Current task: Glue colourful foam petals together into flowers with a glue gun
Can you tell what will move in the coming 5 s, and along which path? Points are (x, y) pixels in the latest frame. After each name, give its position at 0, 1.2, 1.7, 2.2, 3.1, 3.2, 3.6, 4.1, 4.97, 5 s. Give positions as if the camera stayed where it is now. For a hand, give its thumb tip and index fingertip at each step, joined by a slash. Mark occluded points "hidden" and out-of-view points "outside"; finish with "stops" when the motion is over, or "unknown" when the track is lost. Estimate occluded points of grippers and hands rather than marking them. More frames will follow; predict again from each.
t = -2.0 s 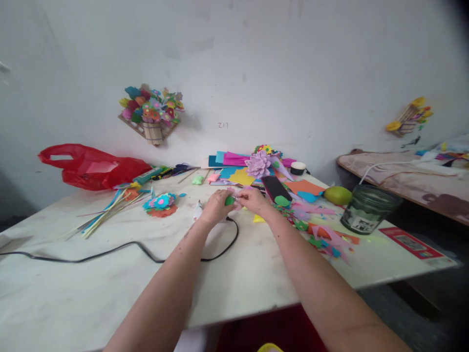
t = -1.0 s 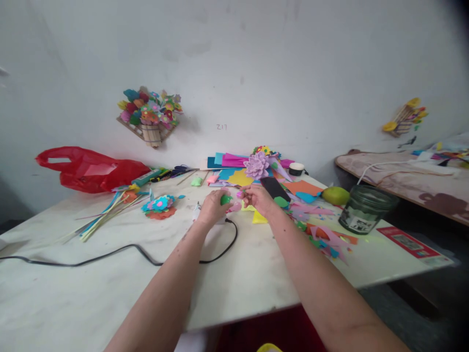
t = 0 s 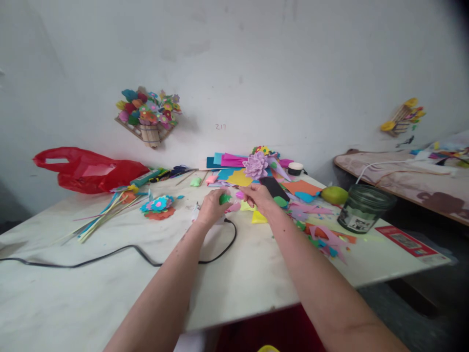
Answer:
right hand: (241, 186)/(245, 194) (239, 193)/(239, 195) (237, 197)/(237, 196) (237, 200)/(232, 193) (236, 203)/(240, 208) (236, 202)/(242, 208) (237, 200)/(233, 202) (234, 200)/(233, 204) (241, 192)/(238, 191) (241, 191)/(238, 190)

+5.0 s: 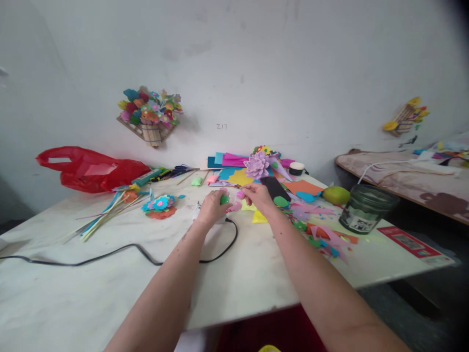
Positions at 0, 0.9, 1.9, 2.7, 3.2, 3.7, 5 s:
small clear bag of green material: (224, 199) (223, 198) (222, 197) (225, 198) (227, 199) (228, 200) (255, 196)
left hand: (230, 204)/(228, 195) (230, 201)/(226, 193) (229, 200)/(226, 192) (231, 201)/(228, 192) (232, 204)/(231, 194) (233, 206)/(233, 195) (226, 191)/(222, 188)
right hand: (242, 191)/(239, 190) (244, 194)/(240, 189) (244, 189)/(243, 191) (241, 194)/(240, 195) (238, 199)/(240, 201) (238, 198)/(240, 205) (261, 185)/(258, 185)

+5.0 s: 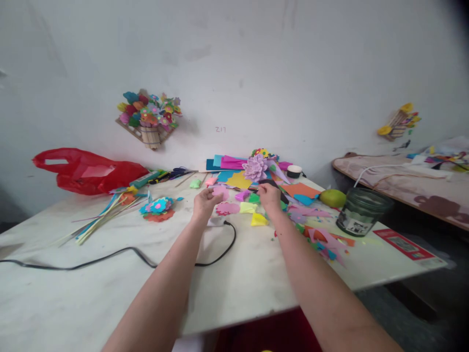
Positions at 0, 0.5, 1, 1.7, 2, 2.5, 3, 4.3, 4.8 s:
pink foam petal: (221, 193) (219, 192) (216, 194) (215, 195) (213, 197) (212, 196) (209, 195) (207, 194) (203, 198)
left hand: (225, 193)/(221, 191) (218, 191)/(217, 196) (211, 197)/(213, 198) (212, 198)/(211, 194) (209, 195)/(209, 199) (206, 195)/(205, 200) (206, 200)/(206, 192) (200, 192)/(203, 192) (202, 195)/(198, 196)
right hand: (260, 188)/(257, 188) (239, 192)/(243, 200) (237, 195)/(237, 199) (233, 197)/(237, 201) (238, 191)/(239, 202) (236, 196)/(237, 203) (236, 197)/(237, 203) (239, 201)/(236, 198) (238, 198)/(237, 201)

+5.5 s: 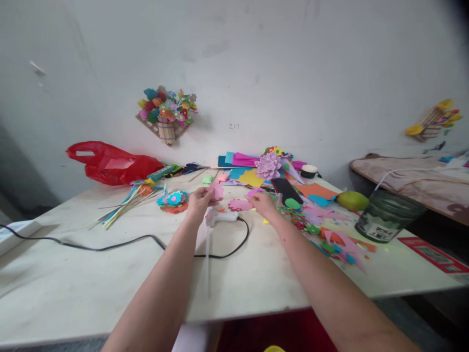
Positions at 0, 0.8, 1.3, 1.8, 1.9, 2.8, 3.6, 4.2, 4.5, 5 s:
right hand: (247, 196)/(250, 204) (247, 200)/(247, 201) (250, 199)/(249, 199) (248, 199)/(248, 200) (248, 199)/(248, 200) (247, 204)/(246, 203) (247, 208)/(243, 206) (246, 202)/(245, 204) (236, 207)/(235, 204) (226, 222)/(218, 210)

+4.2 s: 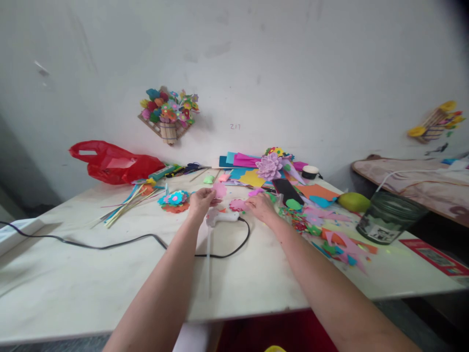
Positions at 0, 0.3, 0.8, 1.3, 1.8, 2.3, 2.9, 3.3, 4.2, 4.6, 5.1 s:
white hot glue gun: (218, 216) (218, 216) (216, 216) (226, 193) (240, 187) (242, 189) (241, 190) stops
pink foam petal: (220, 191) (220, 190) (213, 187) (197, 183) (216, 197) stops
left hand: (218, 190)/(216, 193) (218, 190)/(215, 193) (211, 188)/(208, 189) (195, 185)/(195, 186) (216, 197)/(212, 199) stops
right hand: (246, 202)/(246, 204) (236, 207)/(236, 204) (227, 222)/(219, 210) (229, 198)/(229, 192) (235, 197)/(239, 200) (238, 197)/(244, 207) (237, 199)/(242, 206) (235, 200)/(244, 206) stops

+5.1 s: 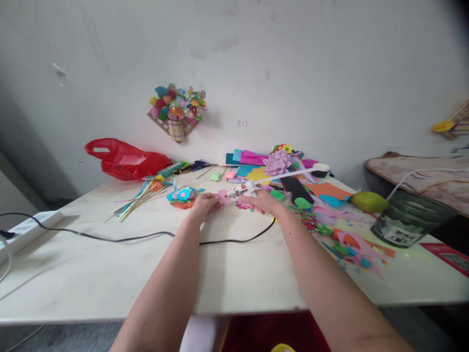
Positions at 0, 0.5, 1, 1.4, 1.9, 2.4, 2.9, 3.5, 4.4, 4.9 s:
white hot glue gun: (246, 189) (246, 189) (247, 189) (258, 182) (236, 197) (222, 207) (225, 211) stops
pink foam petal: (224, 198) (224, 197) (223, 196) (222, 189) (213, 180) (213, 178) (223, 184) (227, 189) (233, 192) (235, 192)
left hand: (223, 197)/(219, 199) (223, 198)/(219, 199) (222, 197)/(218, 199) (218, 193)/(217, 193) (210, 184)/(208, 184) (210, 183)/(208, 184) (219, 188)/(218, 188) (224, 190)/(222, 191) (231, 194)/(231, 194) (234, 195)/(233, 194)
right hand: (241, 198)/(248, 203) (240, 199)/(248, 203) (241, 198)/(247, 202) (248, 185)/(249, 195) unknown

